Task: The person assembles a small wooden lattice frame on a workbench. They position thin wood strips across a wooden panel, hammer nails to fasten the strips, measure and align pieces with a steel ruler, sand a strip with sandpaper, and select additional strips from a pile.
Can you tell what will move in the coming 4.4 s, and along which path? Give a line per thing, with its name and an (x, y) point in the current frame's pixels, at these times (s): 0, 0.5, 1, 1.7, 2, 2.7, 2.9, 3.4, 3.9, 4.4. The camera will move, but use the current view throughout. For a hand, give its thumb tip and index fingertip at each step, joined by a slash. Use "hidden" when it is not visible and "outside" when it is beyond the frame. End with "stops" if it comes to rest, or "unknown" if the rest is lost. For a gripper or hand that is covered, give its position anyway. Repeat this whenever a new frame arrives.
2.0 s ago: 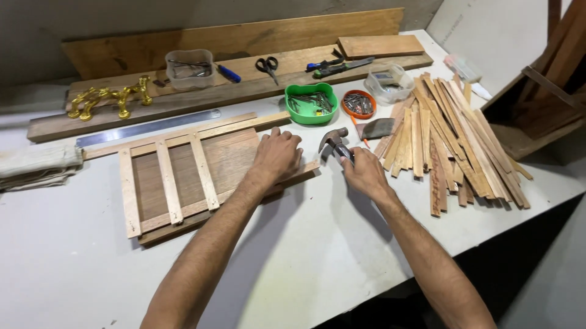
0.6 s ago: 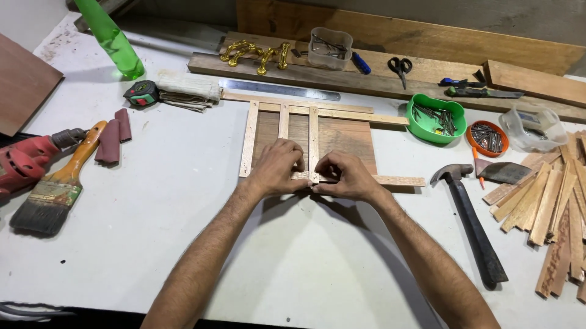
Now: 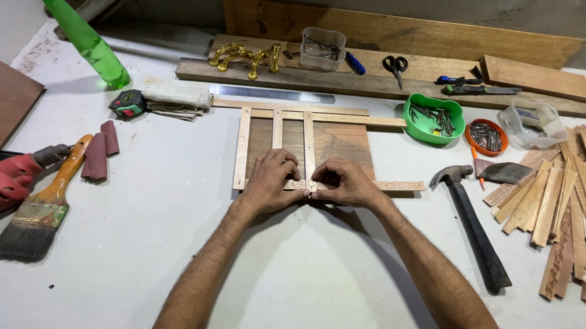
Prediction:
steel ruler: (273, 94) (273, 94) (273, 94) (273, 94) (273, 94) (263, 82) (263, 82) (273, 40) (378, 88) (387, 170)
left hand: (308, 196)/(294, 181) (305, 192)/(293, 178) (315, 174)/(303, 167) (366, 121)/(359, 110) (298, 94)/(298, 70) (236, 92)/(231, 83) (238, 92)/(231, 82) (243, 49)/(233, 40) (307, 91)/(295, 72) (278, 153)/(273, 143)
right hand: (314, 198)/(316, 178) (312, 195)/(316, 177) (345, 185)/(350, 170) (411, 136)/(418, 125) (338, 103)/(339, 90) (308, 96)/(308, 88) (309, 97)/(311, 90) (333, 57)/(341, 48) (333, 106)/(327, 78) (351, 167)/(353, 156)

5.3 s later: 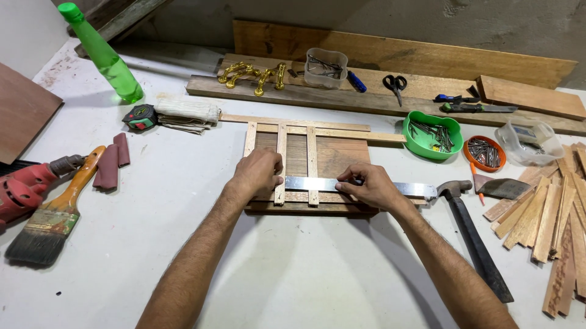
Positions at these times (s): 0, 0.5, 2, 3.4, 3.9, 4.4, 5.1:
steel ruler: (360, 186) (359, 190) (201, 133) (217, 150) stops
small nail: hidden hidden hidden hidden hidden (492, 153) (520, 146)
left hand: (282, 184)/(276, 173) (283, 185)/(278, 173) (196, 160)/(195, 163) (415, 151)/(402, 150) (493, 147)/(485, 139) (495, 136)/(489, 130) (520, 151)/(518, 143)
right hand: (338, 187)/(341, 182) (336, 188)/(340, 185) (215, 150)/(220, 141) (455, 175)/(463, 173) (524, 166)/(522, 162) (495, 154)/(494, 152) (519, 151)/(513, 152)

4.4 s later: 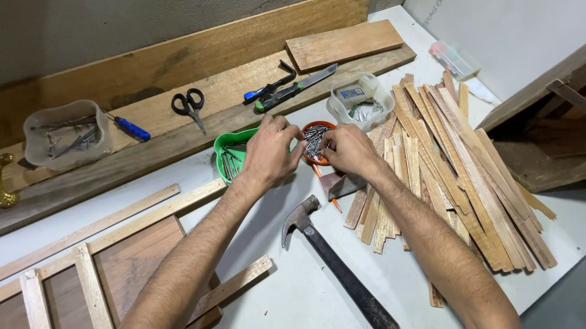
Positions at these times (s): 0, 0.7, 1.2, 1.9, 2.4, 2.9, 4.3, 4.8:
claw hammer with black handle: (337, 267) (337, 267) (331, 278) (237, 312) outside outside outside outside
small nail: (322, 150) (319, 169) (261, 229) outside outside outside outside outside
left hand: (305, 145)/(298, 139) (317, 178)/(310, 169) (270, 222)/(262, 219) (79, 327)/(75, 323) outside outside outside outside
right hand: (325, 151)/(324, 147) (323, 167)/(320, 169) (296, 267)/(313, 243) (178, 282)/(190, 285) outside outside outside outside

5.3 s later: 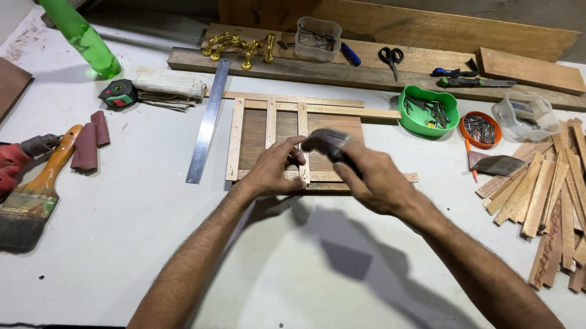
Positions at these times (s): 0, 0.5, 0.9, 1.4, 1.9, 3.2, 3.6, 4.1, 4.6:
claw hammer with black handle: (362, 172) (371, 162) (368, 173) (367, 194) (430, 204) (498, 261) stops
left hand: (303, 186)/(306, 138) (303, 186)/(305, 138) (303, 187)/(305, 141) (301, 184)/(306, 139) (392, 170)/(397, 143) (425, 186)/(437, 161) (315, 157)/(314, 136) (279, 152)/(267, 137) (281, 149)/(270, 133)
right hand: (339, 167)/(337, 156) (351, 151)/(346, 132) (346, 163)/(341, 148) (344, 177)/(349, 186) (426, 190)/(427, 186) (449, 184)/(460, 173) (353, 158)/(359, 149) (306, 154)/(315, 144) (298, 139)/(311, 137)

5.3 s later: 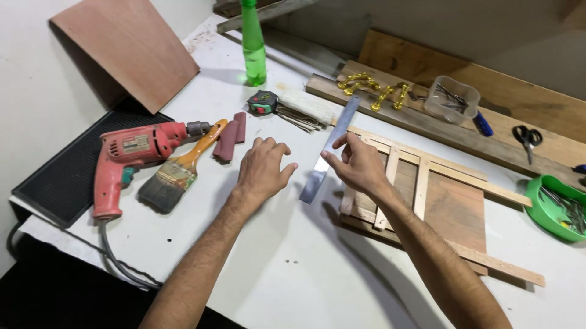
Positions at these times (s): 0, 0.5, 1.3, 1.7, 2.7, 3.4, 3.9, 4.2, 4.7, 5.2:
curled maroon sandpaper: (240, 127) (244, 118) (350, 124) (449, 184) (462, 196) (267, 143) (255, 140) (254, 143) stops
left hand: (295, 168)/(287, 155) (254, 132)/(239, 128) (346, 121)/(350, 122) (453, 185)/(449, 180) (465, 196)/(468, 194) (267, 154)/(264, 137) (260, 147)/(249, 132) (272, 141)/(259, 121) (389, 170)/(377, 157) (578, 239)/(559, 222)
right hand: (325, 156)/(338, 150) (267, 138)/(279, 132) (357, 137)/(356, 137) (471, 202)/(462, 201) (494, 227)/(483, 222) (274, 147)/(274, 150) (265, 137)/(263, 132) (295, 130)/(290, 122) (433, 191)/(428, 176) outside

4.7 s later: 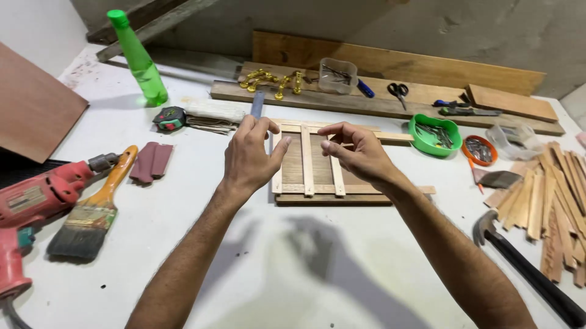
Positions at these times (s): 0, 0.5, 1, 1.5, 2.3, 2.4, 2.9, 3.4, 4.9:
worn gray-brown sandpaper: (497, 179) (497, 179) (497, 179) (499, 192) (434, 167) (418, 169) (362, 171) (334, 167) (331, 181)
left hand: (288, 141)/(275, 133) (427, 147)/(413, 139) (516, 173)/(508, 162) (500, 185)/(498, 178) (450, 161)/(446, 152) (424, 155)/(422, 158) (363, 148)/(369, 164) (330, 168)/(336, 161) (323, 184)/(325, 183)
right hand: (324, 145)/(318, 136) (490, 163)/(481, 158) (548, 177)/(548, 169) (534, 193)/(530, 192) (476, 174)/(482, 154) (457, 171)/(444, 166) (390, 167)/(387, 174) (349, 170)/(343, 161) (347, 201)/(340, 181)

